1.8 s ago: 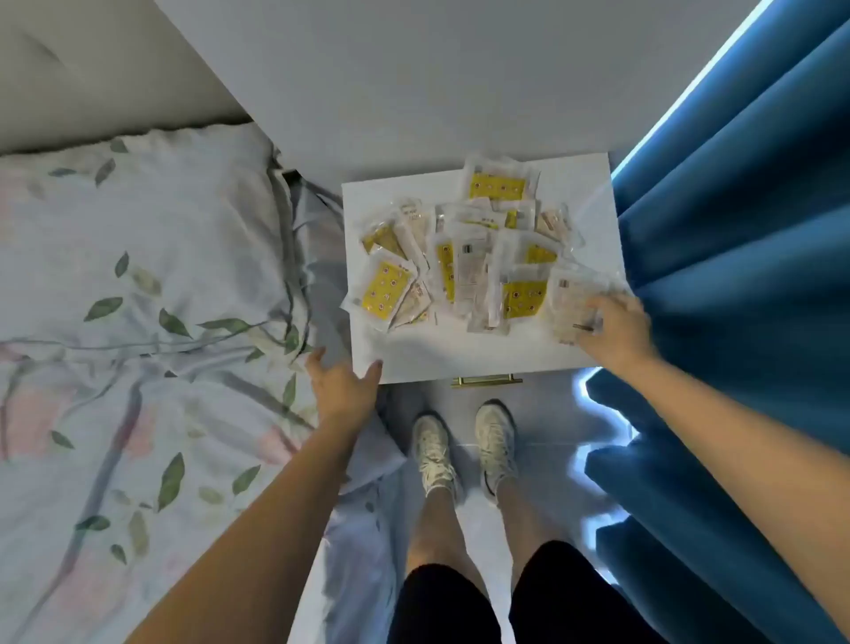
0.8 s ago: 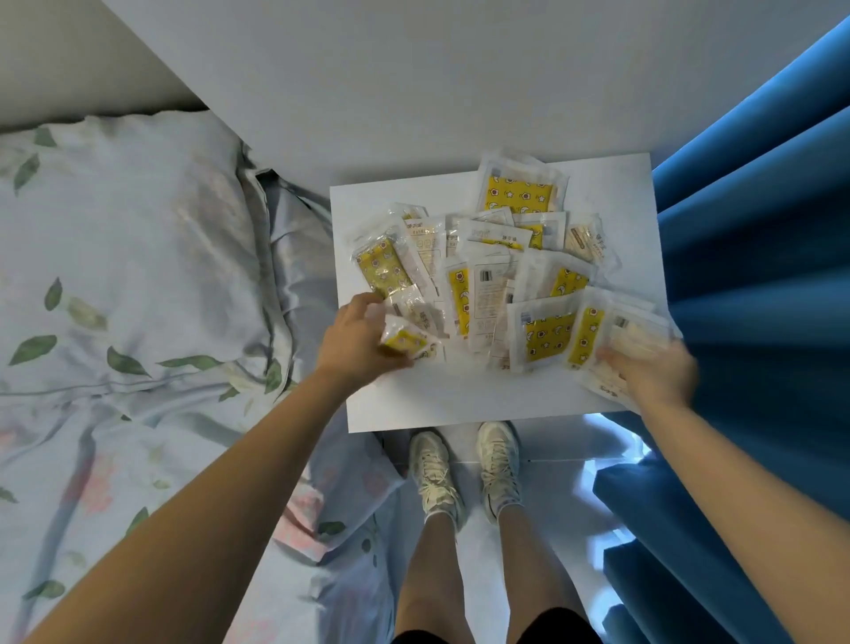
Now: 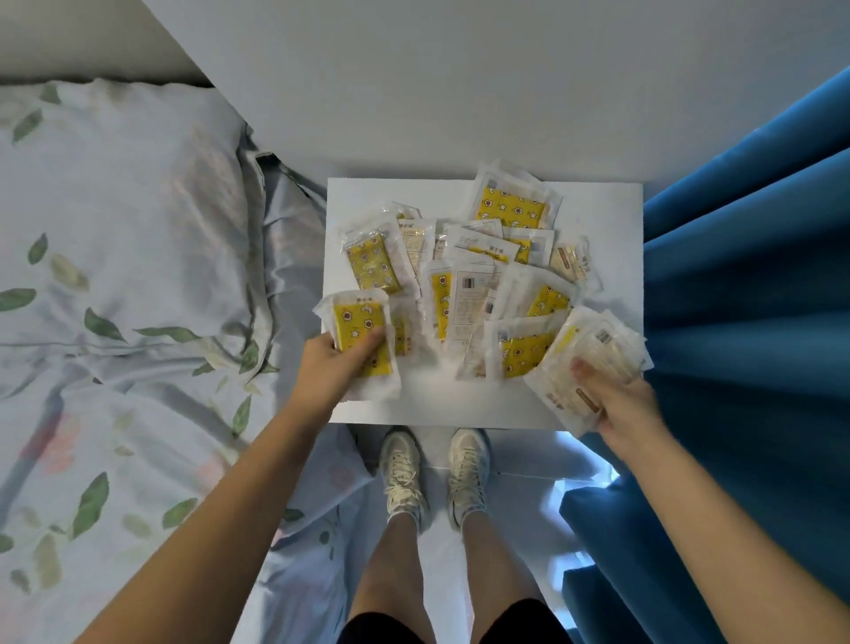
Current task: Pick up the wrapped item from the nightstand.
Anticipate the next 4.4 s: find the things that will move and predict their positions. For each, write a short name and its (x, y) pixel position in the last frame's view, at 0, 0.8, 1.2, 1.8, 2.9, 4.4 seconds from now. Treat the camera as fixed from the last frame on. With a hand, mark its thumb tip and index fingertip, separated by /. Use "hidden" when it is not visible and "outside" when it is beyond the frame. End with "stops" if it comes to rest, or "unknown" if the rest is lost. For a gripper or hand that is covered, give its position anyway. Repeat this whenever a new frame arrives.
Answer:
bunch of yellow patterned packets: (360, 339) outside hidden hidden hidden hidden
bunch of clear packets with beige labels: (588, 368) outside hidden hidden hidden hidden
left hand: (381, 332)/(382, 336) outside unknown
right hand: (561, 357)/(575, 343) outside unknown

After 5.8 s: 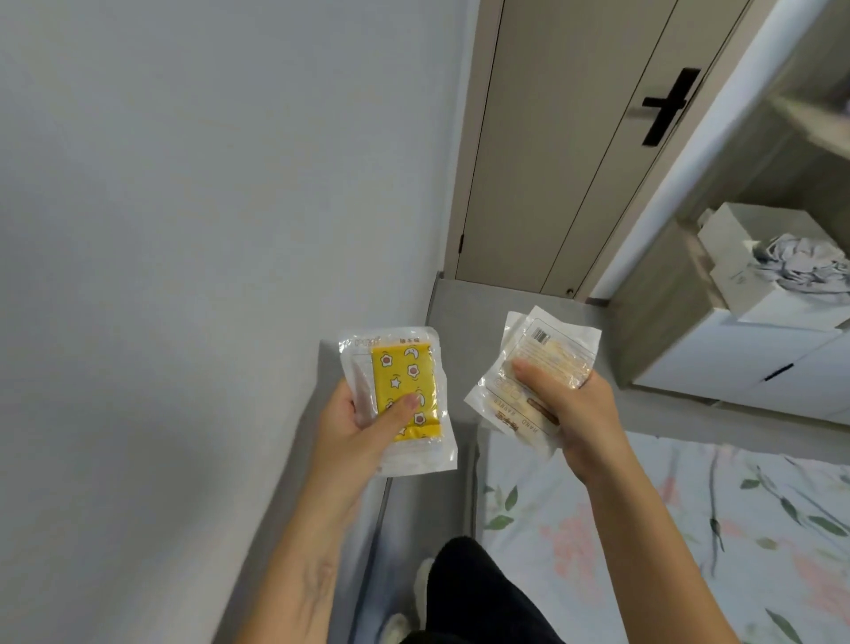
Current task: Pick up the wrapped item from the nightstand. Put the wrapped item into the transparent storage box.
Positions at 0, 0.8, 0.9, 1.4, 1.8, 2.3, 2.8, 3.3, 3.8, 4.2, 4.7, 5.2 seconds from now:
bunch of yellow patterned packets: (400, 400) (559, 176) (566, 159) (619, 84) (728, 93) outside outside outside outside outside outside hidden
bunch of clear packets with beige labels: (534, 378) (638, 209) (638, 193) (672, 109) (784, 110) outside outside hidden hidden hidden hidden hidden
left hand: (418, 392)/(407, 365) (572, 173)/(565, 160) (577, 157)/(573, 145) (626, 87)/(627, 76) (730, 99)/(732, 95) outside outside outside outside outside outside outside
right hand: (515, 361)/(521, 348) (625, 199)/(628, 196) (628, 181)/(632, 180) (663, 100)/(670, 102) (776, 101)/(783, 107) outside outside outside outside outside outside outside

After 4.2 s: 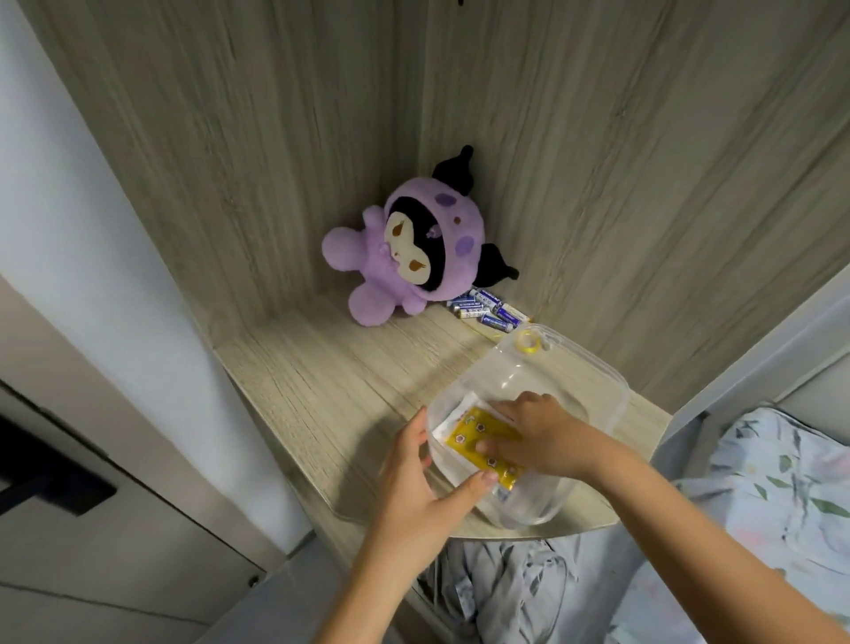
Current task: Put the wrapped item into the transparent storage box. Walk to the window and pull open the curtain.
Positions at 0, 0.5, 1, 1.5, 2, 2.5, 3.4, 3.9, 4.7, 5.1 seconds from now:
left hand: (496, 485)/(433, 402) (461, 432)/(464, 389) unknown
right hand: (474, 441)/(487, 424) (604, 491)/(612, 453) unknown

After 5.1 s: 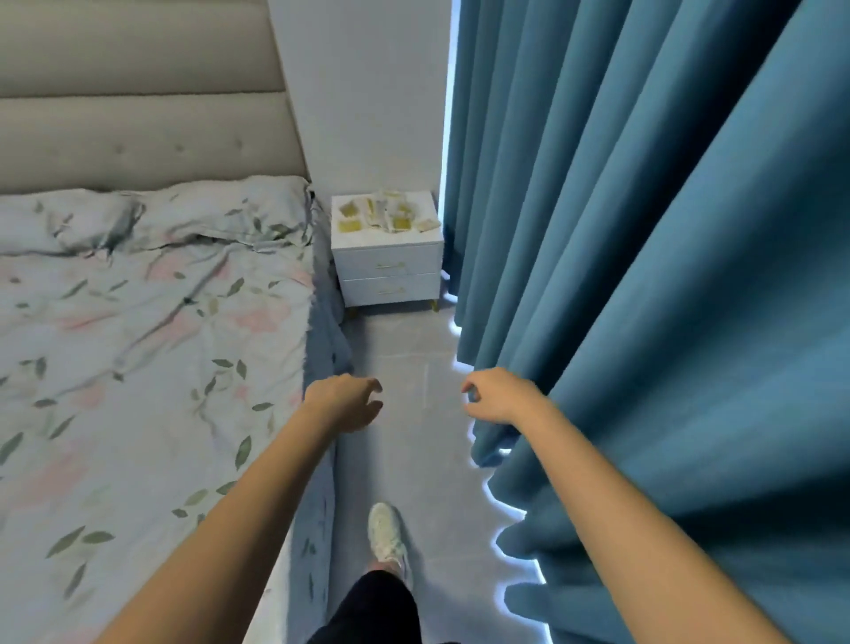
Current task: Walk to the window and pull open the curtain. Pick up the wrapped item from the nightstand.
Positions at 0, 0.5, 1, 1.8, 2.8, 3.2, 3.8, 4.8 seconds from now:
stack of packets with beige label and yellow contents: (400, 223) (400, 223) (400, 223) (396, 221) (376, 216) (375, 221) (362, 213) (359, 215)
left hand: (384, 401)/(382, 387) (322, 244)/(324, 245) (329, 175)/(333, 179) (346, 182)/(350, 185) (380, 192)/(380, 191) (374, 200)/(381, 195) (364, 188)/(367, 189) (360, 189)/(363, 193)
right hand: (475, 402)/(462, 390) (397, 240)/(406, 227) (386, 178)/(394, 180) (396, 201)/(394, 194) (416, 209)/(431, 212) (415, 216)/(423, 220) (398, 206)/(412, 210) (393, 208)/(398, 211)

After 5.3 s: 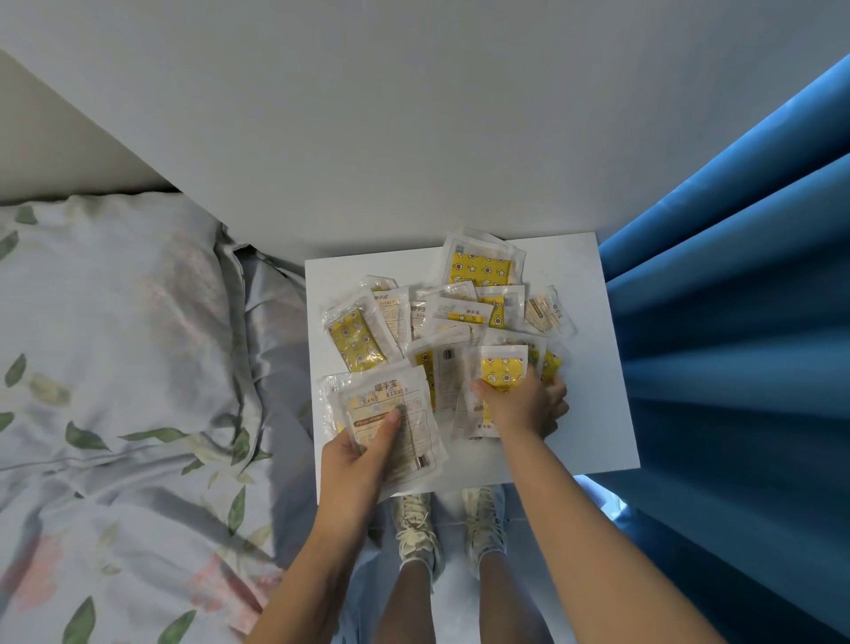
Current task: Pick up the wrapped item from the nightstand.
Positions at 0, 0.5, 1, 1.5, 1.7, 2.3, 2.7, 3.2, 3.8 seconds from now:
stack of packets with beige label and yellow contents: (389, 426) (382, 431) (379, 428) (284, 470) (88, 630) hidden hidden hidden hidden
stack of yellow patterned packets: (503, 386) (508, 385) (510, 384) (490, 408) (408, 466) hidden hidden hidden hidden
left hand: (398, 412)/(406, 409) (389, 417)/(398, 411) (388, 413)/(397, 409) (292, 435)/(312, 433) (68, 567)/(126, 528) unknown
right hand: (475, 376)/(512, 369) (481, 379)/(516, 370) (490, 375)/(517, 361) (478, 381)/(487, 334) (389, 384)/(389, 308) unknown

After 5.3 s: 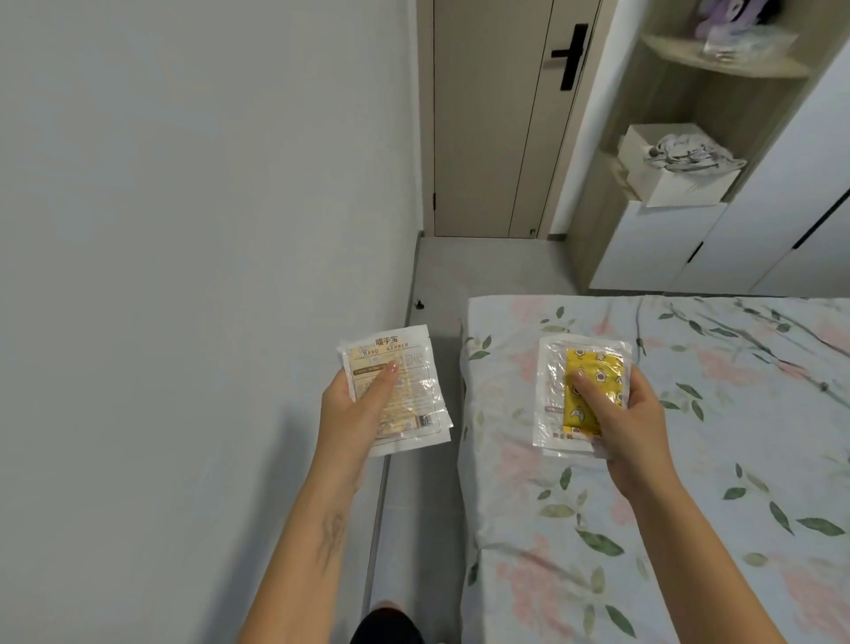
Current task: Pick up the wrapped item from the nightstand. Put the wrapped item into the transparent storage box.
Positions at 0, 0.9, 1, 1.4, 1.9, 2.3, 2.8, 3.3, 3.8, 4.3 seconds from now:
stack of packets with beige label and yellow contents: (397, 390) (429, 123) (429, 115) (451, 77) (543, 37) (617, 28) (681, 26) (706, 23) (740, 10) (728, 34)
stack of yellow patterned packets: (583, 394) (512, 134) (505, 124) (510, 82) (580, 52) (649, 35) (758, 8) (730, 35) hidden hidden
left hand: (396, 362)/(397, 355) (431, 112)/(431, 109) (430, 103)/(431, 100) (451, 70)/(452, 68) (545, 31)/(547, 30) (624, 18)/(627, 20) (679, 19)/(684, 18) (702, 17)/(701, 12) (738, 3)/(742, 1) (715, 24)/(715, 30)
right hand: (577, 369)/(588, 355) (512, 122)/(519, 120) (504, 113)/(509, 110) (508, 77)/(512, 75) (581, 45)/(586, 46) (654, 25)/(665, 24) (764, 2)/(759, 2) (724, 35)/(732, 34) (744, 10)/(743, 11) (730, 29)/(741, 31)

